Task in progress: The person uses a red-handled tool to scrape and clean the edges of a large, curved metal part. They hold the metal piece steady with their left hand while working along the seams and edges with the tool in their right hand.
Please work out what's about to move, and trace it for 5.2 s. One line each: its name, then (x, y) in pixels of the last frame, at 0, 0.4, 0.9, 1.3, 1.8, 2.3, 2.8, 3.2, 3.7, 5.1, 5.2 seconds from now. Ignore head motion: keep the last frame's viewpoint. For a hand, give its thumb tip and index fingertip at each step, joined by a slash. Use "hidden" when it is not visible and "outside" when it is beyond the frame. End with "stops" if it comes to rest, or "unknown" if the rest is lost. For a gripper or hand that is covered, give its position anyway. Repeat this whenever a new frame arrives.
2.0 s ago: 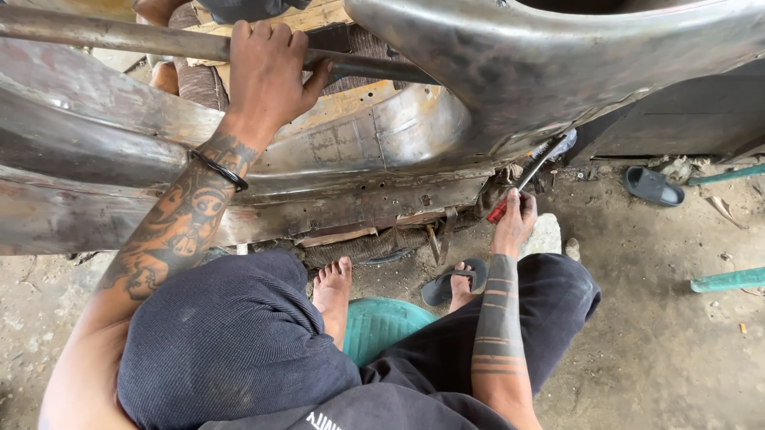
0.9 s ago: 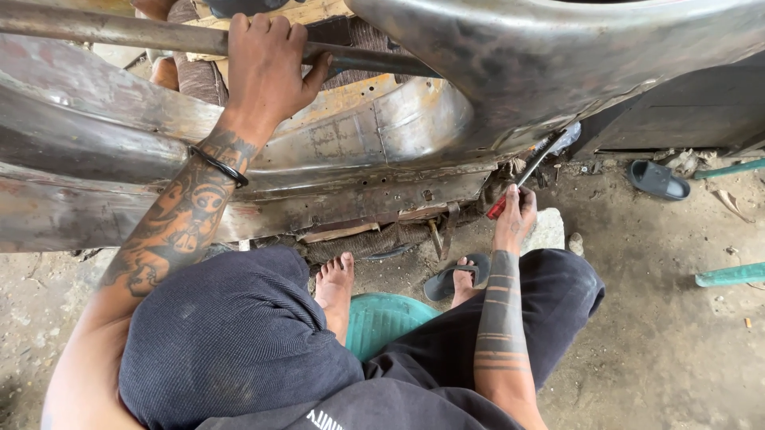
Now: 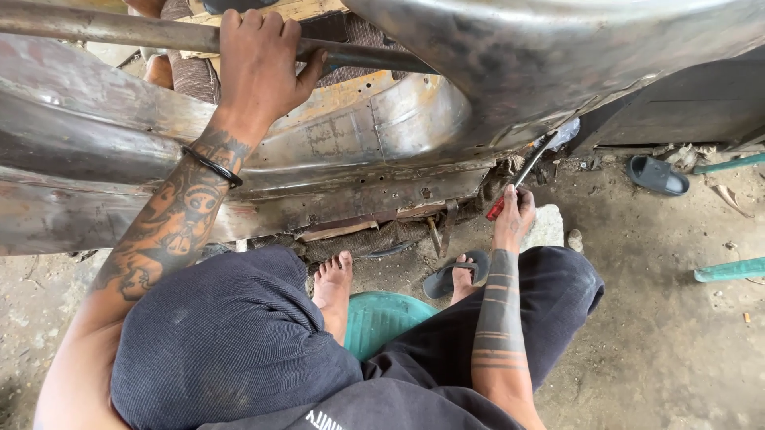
red-handled wire brush: (522, 174) (525, 172) (525, 171) (528, 168) (529, 167) (527, 170) (528, 168) (529, 168) (526, 168) (536, 197) (532, 182)
left hand: (325, 44)/(286, 52) (326, 46)/(286, 52) (325, 44)/(284, 50) (326, 44)/(283, 50) (327, 43)/(284, 49) (326, 42)/(284, 47) (325, 42)/(283, 49) (325, 43)/(283, 48) (324, 42)/(282, 51) (303, 41)/(272, 45) (302, 42)/(274, 44)
right hand: (513, 185)/(508, 190) (516, 184)/(511, 190) (515, 185)/(510, 189) (517, 183)/(513, 187) (520, 181)/(515, 187) (517, 184)/(513, 187) (520, 181)/(516, 188) (521, 182)/(515, 189) (518, 180)/(514, 186) (524, 204)/(516, 197) (514, 198)/(511, 193)

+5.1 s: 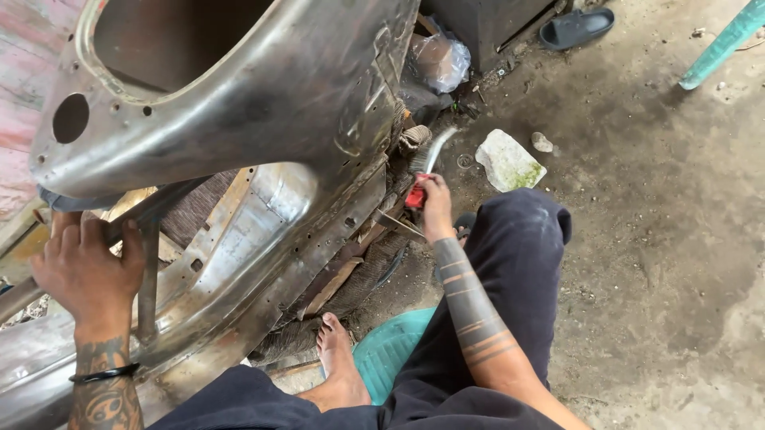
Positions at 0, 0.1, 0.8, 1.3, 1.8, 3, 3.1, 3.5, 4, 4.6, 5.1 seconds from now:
red-handled wire brush: (428, 165) (415, 156) (401, 154) (399, 154) (399, 155) (413, 155) (408, 155) (403, 155) (404, 154) (413, 150) (412, 147)
right hand: (421, 178)/(414, 176) (410, 180)/(405, 176) (406, 175)/(394, 178) (407, 168)/(387, 179) (406, 166)/(391, 180) (415, 167)/(404, 178) (409, 172)/(402, 181) (405, 169)/(397, 181) (419, 172)/(401, 176) (423, 173)/(413, 175) (422, 169)/(415, 175)

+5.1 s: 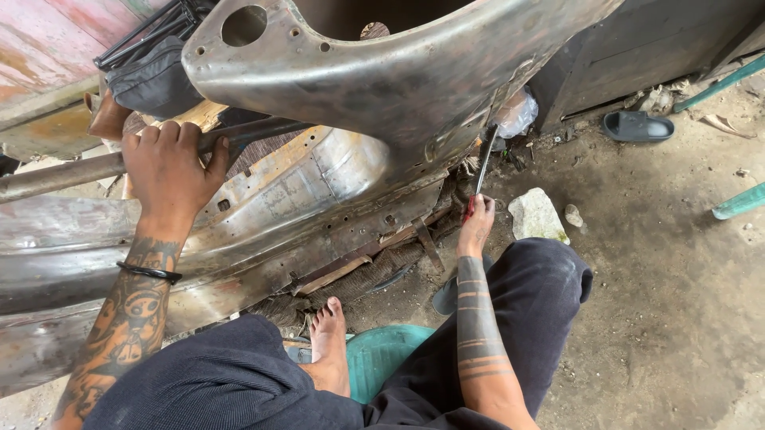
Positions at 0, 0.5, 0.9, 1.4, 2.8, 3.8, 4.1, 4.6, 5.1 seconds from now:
right hand: (483, 197)/(473, 199) (476, 196)/(472, 198) stops

